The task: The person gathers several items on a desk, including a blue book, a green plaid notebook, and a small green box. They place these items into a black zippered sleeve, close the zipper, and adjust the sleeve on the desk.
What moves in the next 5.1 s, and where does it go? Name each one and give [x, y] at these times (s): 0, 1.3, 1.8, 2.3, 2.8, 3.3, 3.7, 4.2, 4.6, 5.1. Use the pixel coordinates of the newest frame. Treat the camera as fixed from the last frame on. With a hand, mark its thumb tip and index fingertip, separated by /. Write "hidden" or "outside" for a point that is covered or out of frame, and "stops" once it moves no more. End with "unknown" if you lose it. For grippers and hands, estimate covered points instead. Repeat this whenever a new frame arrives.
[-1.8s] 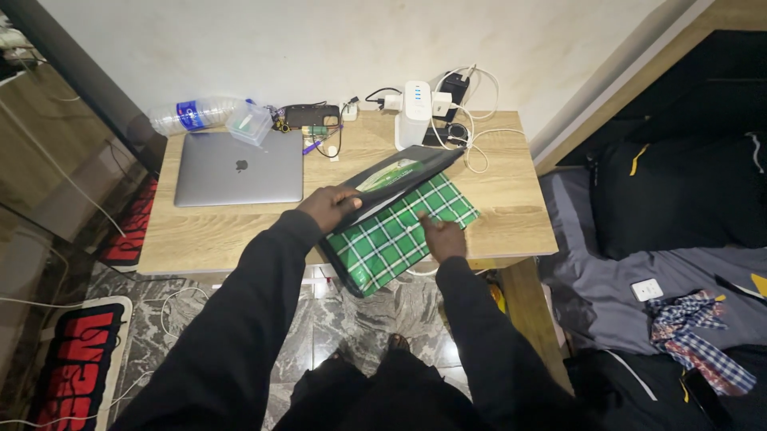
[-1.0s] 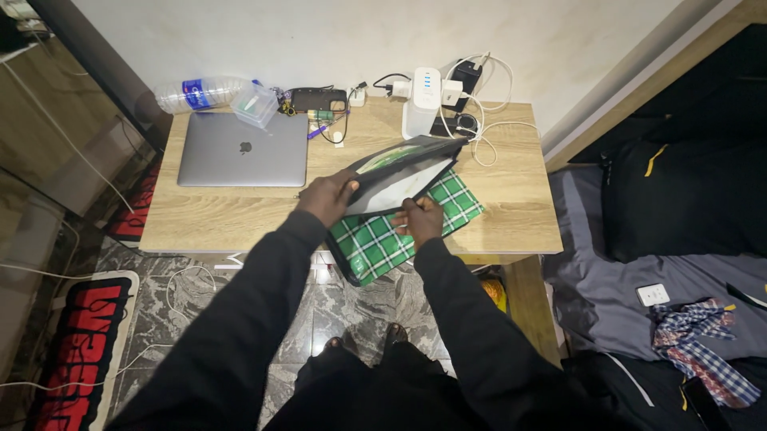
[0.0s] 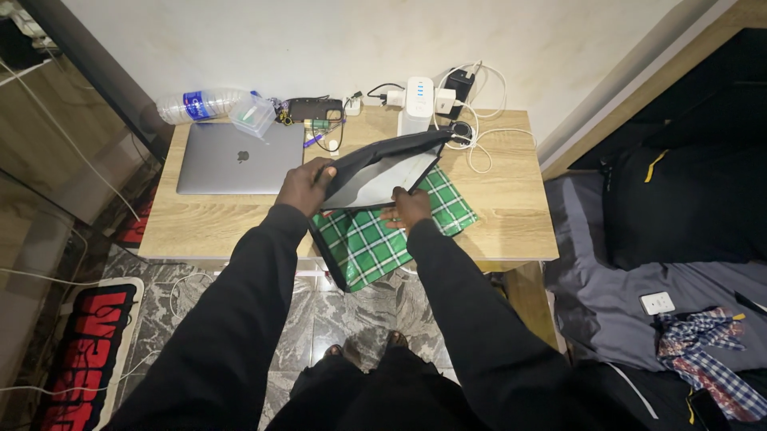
black zippered sleeve: [383, 170] [382, 213] [380, 213] [372, 209] [364, 211] [360, 218] [356, 216] [358, 217] [356, 226] [352, 225]
green plaid notebook: [391, 235] [391, 235] [418, 253] [401, 250] [390, 252] [393, 259] [389, 258] [381, 259] [399, 265] [431, 253]
left hand: [334, 171]/[332, 162] [358, 303]/[373, 252] [365, 291]/[315, 253] [347, 288]/[322, 266] [305, 263]/[301, 260] [315, 259]/[296, 250] [310, 246]/[286, 239] [302, 226]/[272, 206] [366, 197]/[358, 174] [413, 175]/[393, 158]
right hand: [394, 192]/[393, 197] [468, 224]/[467, 238] [469, 218]/[475, 217] [456, 220]/[456, 214] [449, 229]/[439, 213] [441, 224]/[435, 209] [447, 219]/[436, 209] [432, 186]/[425, 199] [427, 206]/[422, 202] [422, 200]/[420, 198]

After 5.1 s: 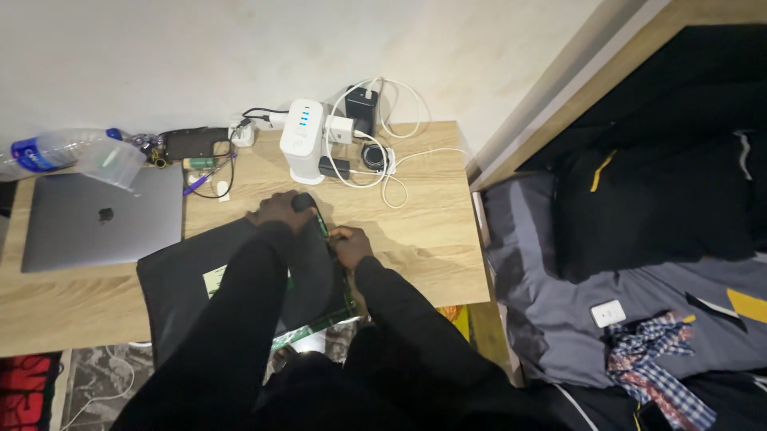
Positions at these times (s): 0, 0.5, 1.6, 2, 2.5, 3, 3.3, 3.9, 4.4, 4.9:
black zippered sleeve: [246, 281] [264, 278] [195, 261] [221, 255] [176, 288] [201, 280] [195, 281] [206, 280] [215, 275] [221, 268]
green plaid notebook: [318, 326] [348, 263] [223, 313] [246, 311] [291, 301] stops
left hand: [316, 213]/[295, 192] [298, 223]/[279, 201] [135, 322]/[125, 314] [124, 294]/[117, 278] [95, 274]/[107, 271] [146, 326]/[144, 321] [156, 375]/[149, 373] [184, 381]/[176, 383] [192, 378]/[184, 380] [204, 372]/[197, 375]
right hand: [330, 240]/[328, 236] [342, 231]/[338, 234] [225, 313]/[226, 308] [240, 313]/[242, 325] [102, 377]/[130, 390] [127, 372]/[116, 320] [183, 357]/[143, 314] [207, 370]/[165, 332] [195, 377]/[173, 333] [201, 367]/[181, 337]

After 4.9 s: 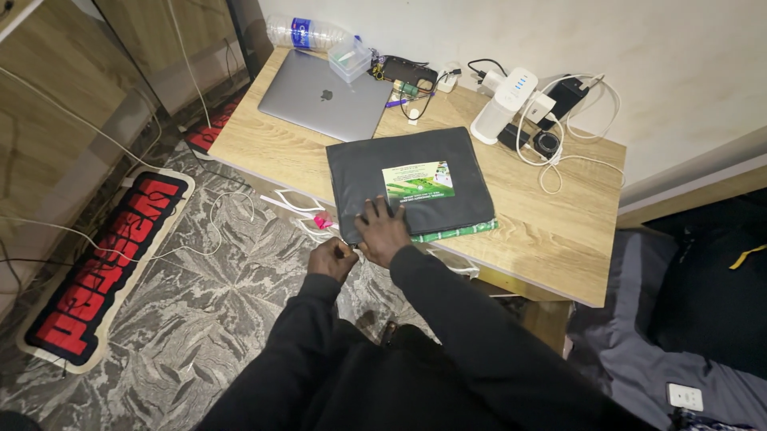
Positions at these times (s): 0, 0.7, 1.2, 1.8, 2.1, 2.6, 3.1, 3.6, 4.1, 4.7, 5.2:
black zippered sleeve: [410, 184] [408, 188] [405, 189] [400, 188] [399, 189] [398, 190] [393, 191] [394, 187] [399, 191] [415, 195] [420, 203]
green plaid notebook: [453, 232] [453, 232] [453, 232] [453, 232] [453, 232] [453, 232] [453, 232] [419, 241] [429, 243] [461, 235] [472, 234]
left hand: [353, 257]/[345, 256] [352, 254]/[342, 254] [345, 249]/[341, 248] [341, 250]/[339, 249] [335, 244]/[332, 242] [335, 247]/[333, 245] [336, 248]/[330, 251] [338, 249]/[333, 251] [352, 243]/[349, 249] [379, 246]/[379, 252] [382, 260]/[364, 239]
right hand: [363, 249]/[359, 219] [359, 252]/[357, 225] [357, 246]/[350, 227] [350, 242]/[344, 218] [343, 249]/[345, 222] [346, 240]/[344, 222] [341, 243]/[339, 220] [333, 243]/[340, 252] [350, 263]/[355, 269] [406, 270]/[407, 267] [420, 259]/[419, 255]

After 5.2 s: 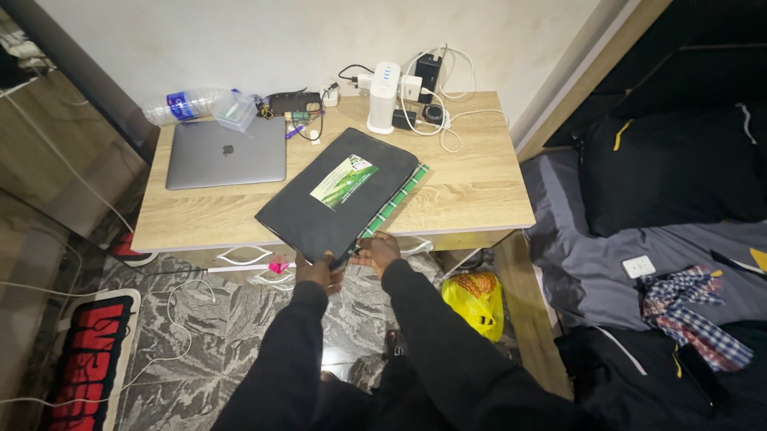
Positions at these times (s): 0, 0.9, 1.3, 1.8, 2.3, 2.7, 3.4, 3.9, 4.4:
black zippered sleeve: [338, 194] [334, 180] [332, 171] [334, 172] [333, 174] [338, 168] [327, 188] [312, 176] [336, 158]
green plaid notebook: [395, 201] [381, 180] [372, 167] [371, 171] [382, 175] [393, 154] [397, 151] [382, 149] [358, 104]
left hand: [329, 259]/[307, 250] [321, 245]/[316, 221] [323, 230]/[314, 206] [327, 224]/[315, 209] [329, 237]/[326, 213] [341, 227]/[332, 204] [331, 193]/[323, 178] [301, 168]/[299, 157] [286, 145]/[282, 127]
right hand: [358, 240]/[357, 237] [338, 225]/[338, 219] [333, 208]/[342, 215] [324, 221]/[333, 226] [334, 227]/[337, 233] [362, 203]/[370, 196] [371, 167]/[377, 170] [400, 153]/[394, 145] [374, 116]/[378, 106]

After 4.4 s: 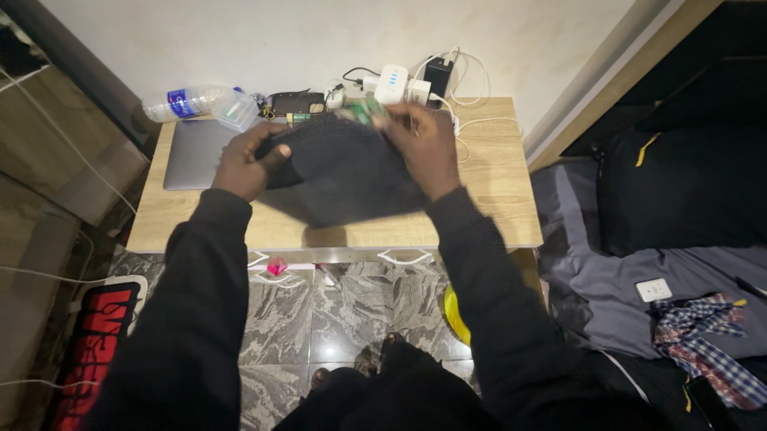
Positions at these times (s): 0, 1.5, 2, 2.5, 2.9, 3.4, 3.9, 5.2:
black zippered sleeve: [338, 168] [343, 188] [344, 179] [325, 165] [303, 147] [316, 133] [317, 133] [305, 139]
green plaid notebook: [363, 111] [324, 150] [295, 145] [301, 127] [292, 117] [352, 70] [349, 68] [348, 31]
left hand: [286, 151]/[283, 131] [306, 144]/[303, 146] [286, 130]/[295, 119] [269, 148]/[271, 134] [273, 140]/[268, 120] [281, 108]/[291, 102] [286, 108]/[290, 101] [273, 108]/[284, 119]
right hand: [380, 126]/[384, 116] [311, 163]/[312, 147] [294, 145]/[296, 133] [284, 140]/[276, 127] [281, 114]/[278, 106] [299, 118]/[301, 101] [297, 115]/[292, 103] [297, 101]/[314, 104]

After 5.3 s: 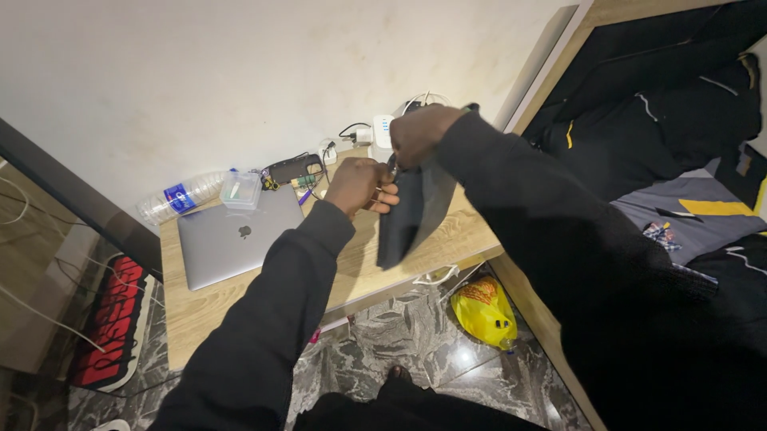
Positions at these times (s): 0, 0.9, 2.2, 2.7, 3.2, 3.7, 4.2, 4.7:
black zippered sleeve: [417, 194] [420, 196] [418, 190] [415, 197] [413, 195] [422, 200] [425, 200] [437, 194]
green plaid notebook: [453, 109] [475, 139] [471, 132] [407, 158] [468, 142] [476, 140] hidden hidden
left hand: [386, 171]/[390, 178] [377, 158]/[364, 175] [375, 147]/[371, 164] [392, 151]/[372, 165] [382, 181]/[375, 145] [397, 183]/[394, 162] [402, 188]/[401, 172] [401, 193]/[401, 177]
right hand: [409, 161]/[414, 156] [390, 168]/[384, 161] [410, 152]/[402, 152] [412, 145]/[410, 145] [386, 160]/[393, 152] [407, 153]/[413, 154] [428, 155]/[438, 151] [515, 137]/[521, 146]

